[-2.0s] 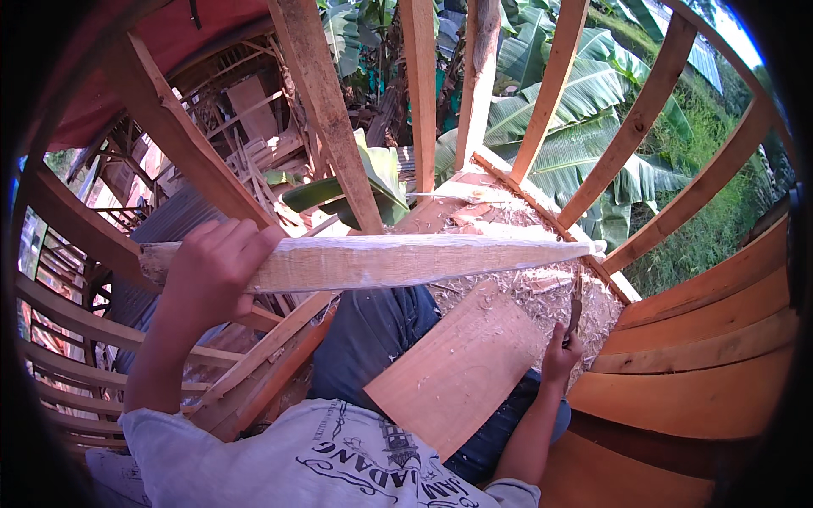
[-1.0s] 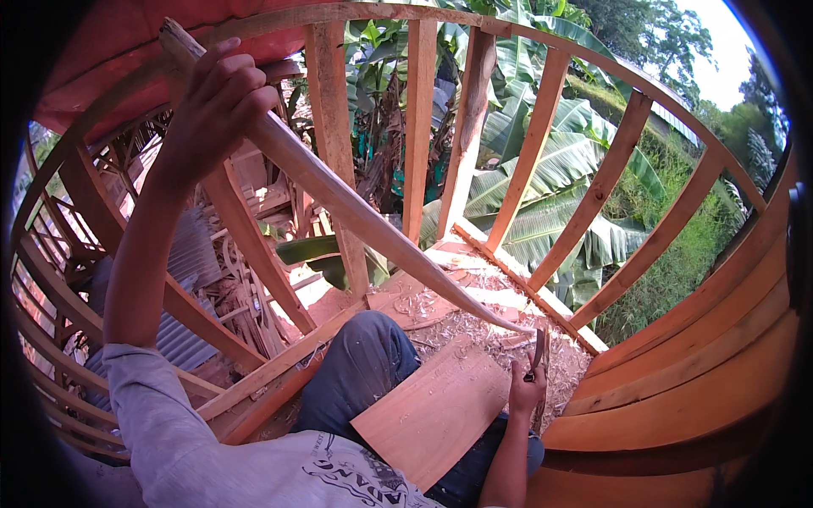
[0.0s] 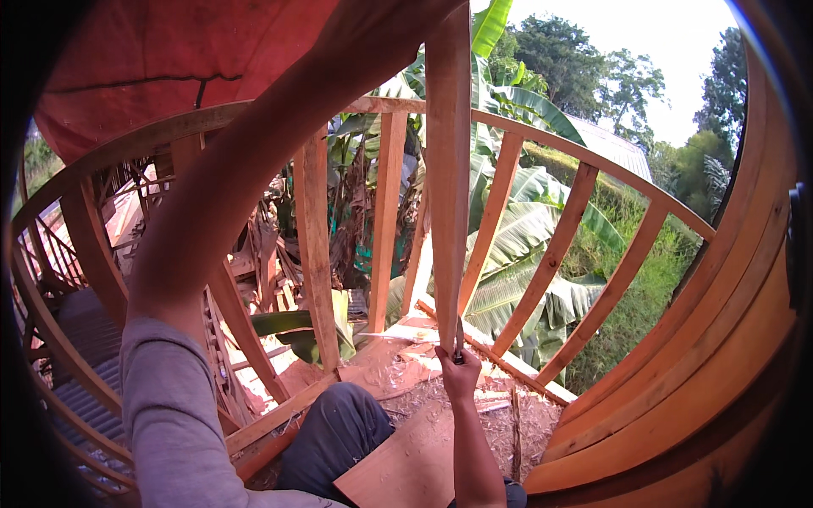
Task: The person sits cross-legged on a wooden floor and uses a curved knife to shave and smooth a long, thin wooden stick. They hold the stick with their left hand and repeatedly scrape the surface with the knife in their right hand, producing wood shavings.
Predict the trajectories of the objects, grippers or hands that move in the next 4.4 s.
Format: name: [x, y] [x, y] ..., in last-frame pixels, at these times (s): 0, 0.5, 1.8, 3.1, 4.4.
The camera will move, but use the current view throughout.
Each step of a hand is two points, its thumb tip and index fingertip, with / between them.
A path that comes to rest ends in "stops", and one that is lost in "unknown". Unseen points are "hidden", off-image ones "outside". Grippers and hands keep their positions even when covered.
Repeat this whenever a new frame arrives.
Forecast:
long tapered wooden stick: [447, 165] [469, 183] [485, 346] [428, 396] [425, 406]
curved knife: [459, 340] [422, 312] [502, 360] [390, 440] [477, 414]
left hand: [435, 21]/outside [445, 270]/[425, 213] [423, 405]/[413, 366] [343, 447]/[341, 439] [338, 450]/[346, 445]
right hand: [439, 348]/[445, 357] [401, 301]/[405, 318] [470, 351]/[465, 344] [389, 447]/[412, 456] [462, 425]/[463, 450]

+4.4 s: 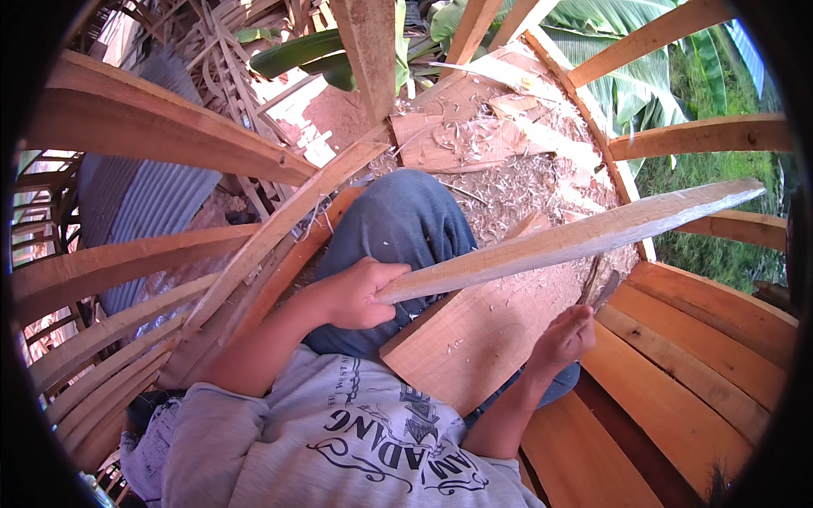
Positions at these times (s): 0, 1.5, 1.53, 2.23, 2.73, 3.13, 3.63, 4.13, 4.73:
long tapered wooden stick: [540, 249] [536, 227] [536, 227] [526, 217] [522, 216] [514, 214] [516, 225] [522, 224] [527, 208]
curved knife: [601, 296] [498, 264] [504, 263] [548, 278] [500, 252] [543, 270] [525, 257] [558, 244] [535, 236]
left hand: [390, 307]/[403, 293] [390, 302]/[409, 292] [391, 303]/[409, 292] [386, 302]/[386, 288] [386, 301]/[387, 288] [382, 301]/[383, 290] [387, 303]/[394, 290] [395, 301]/[393, 287] [380, 296]/[387, 284]
right hand: [581, 311]/[560, 331] [493, 276]/[522, 296] [495, 276]/[524, 295] [544, 288]/[549, 305] [526, 260]/[530, 289] [542, 288]/[546, 309] [519, 268]/[542, 294] [551, 252]/[562, 284] [527, 255]/[524, 271]

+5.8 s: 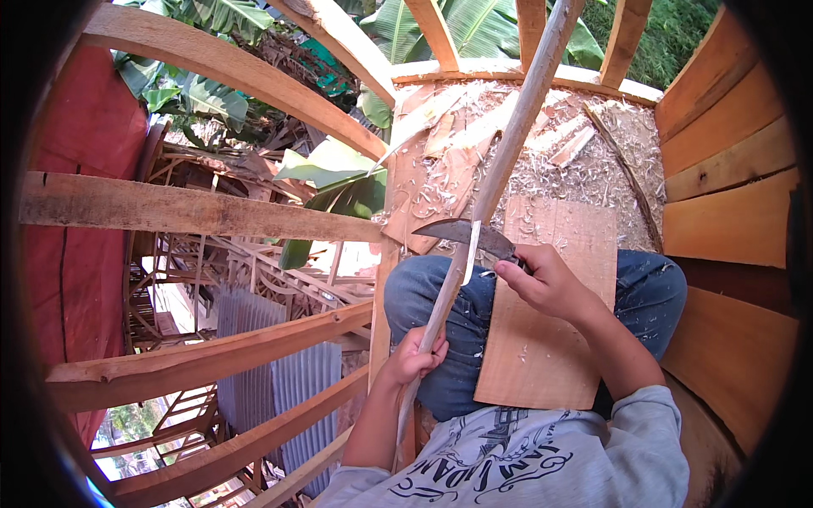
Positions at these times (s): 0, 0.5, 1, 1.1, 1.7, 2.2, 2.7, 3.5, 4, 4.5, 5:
long tapered wooden stick: [486, 203] [487, 204] [490, 201] [489, 201] [495, 198] [499, 196] [494, 195] [491, 196] [497, 203] stops
curved knife: [480, 236] [495, 236] [498, 237] [497, 234] [478, 255] [503, 226] [507, 229] [499, 248] [500, 241] [493, 253] [492, 250]
right hand: [494, 272]/[502, 278] [511, 262]/[525, 275] [505, 260]/[523, 260] [505, 258]/[525, 258] [488, 282]/[502, 280] [510, 253]/[517, 256] [517, 247]/[528, 244] [519, 267]/[525, 271] [507, 271]/[518, 274] [505, 276]/[514, 274] [501, 274]/[513, 278]

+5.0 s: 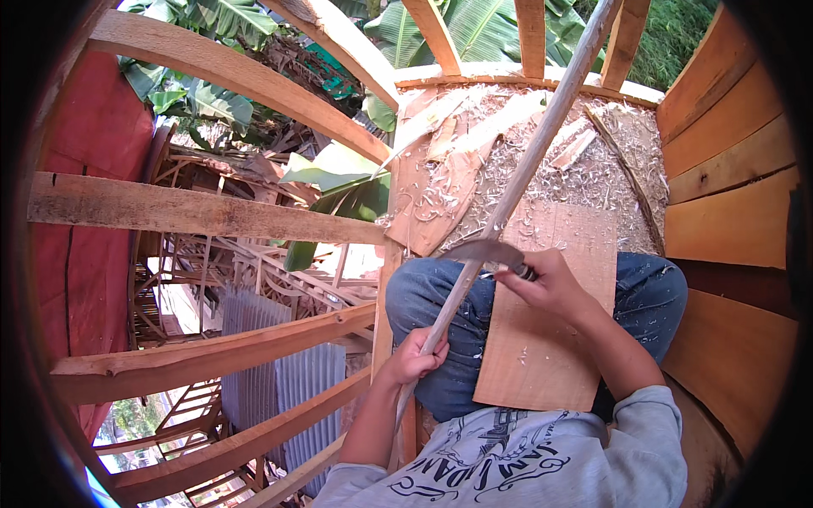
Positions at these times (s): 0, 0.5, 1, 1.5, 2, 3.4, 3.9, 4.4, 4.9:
curved knife: [494, 251] [468, 296] [469, 292] [472, 285] [480, 278] [478, 270] [479, 268] [462, 301] [460, 313]
right hand: [502, 275]/[514, 280] [491, 308]/[491, 297] [498, 302]/[498, 296] [491, 307]/[489, 296] [496, 303]/[494, 294] [496, 296]/[503, 290] [495, 291]/[500, 286] [491, 298]/[497, 294] [493, 289]/[499, 284]

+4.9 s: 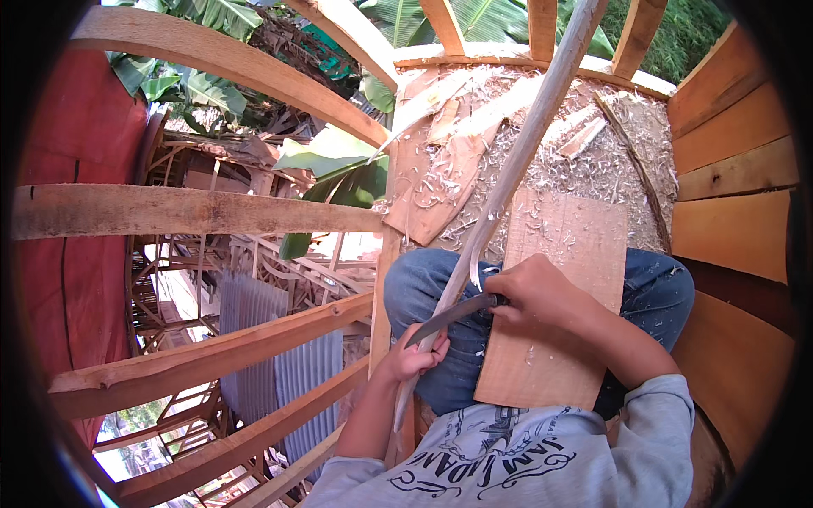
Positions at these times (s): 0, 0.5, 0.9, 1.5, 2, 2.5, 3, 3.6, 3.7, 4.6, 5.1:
long tapered wooden stick: [499, 203] [500, 204] [498, 204] [495, 209] [485, 200] [492, 199] [498, 200] [480, 201] [482, 202] [526, 229] [494, 206]
curved knife: [460, 311] [460, 302] [480, 256] [484, 247] [530, 230] [482, 246] [483, 245] [448, 283] [449, 281] [461, 288] [440, 302]
right hand: [495, 286]/[502, 281] [499, 278]/[502, 273] [499, 276]/[505, 270] [499, 265]/[504, 262] [519, 249]/[528, 249] [496, 263]/[498, 255] [502, 250]/[511, 251] [471, 295]/[486, 290] [481, 281]/[497, 279] [485, 292]/[503, 289] [478, 275]/[489, 276]

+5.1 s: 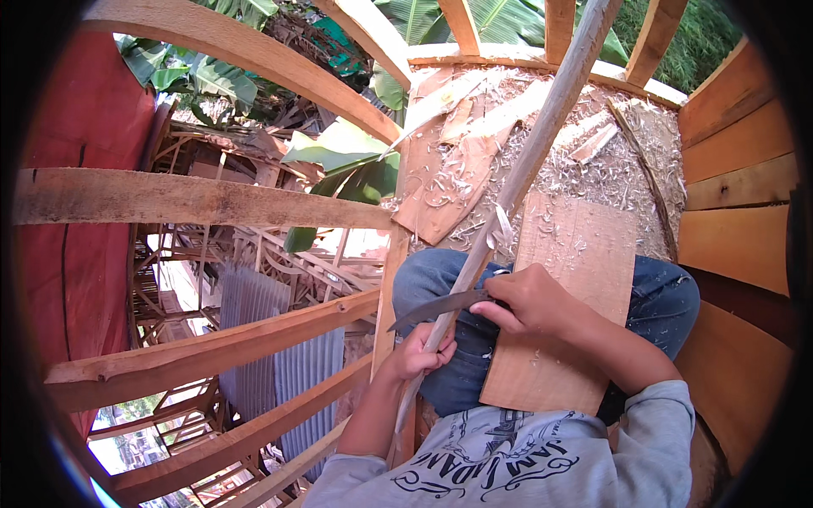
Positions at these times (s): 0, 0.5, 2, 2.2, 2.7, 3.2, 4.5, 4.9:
long tapered wooden stick: [507, 207] [533, 198] [584, 189] [570, 191] [577, 184] [578, 185] [582, 190] [568, 198]
curved knife: [451, 302] [537, 221] [572, 211] [554, 236] [572, 209] [574, 213] [530, 307] [564, 223]
left hand: [439, 361]/[438, 347] [444, 363]/[442, 349] [511, 402]/[505, 385] [508, 401]/[504, 384] [501, 414]/[496, 393] [499, 410]/[489, 395] [501, 415]/[489, 398] [500, 422]/[489, 402]
right hand: [490, 276]/[501, 278] [559, 228]/[554, 250] [580, 260]/[589, 257] [570, 278]/[580, 272] [587, 260]/[592, 269] [590, 269]/[598, 277] [555, 328]/[572, 318] [576, 268]/[581, 279]

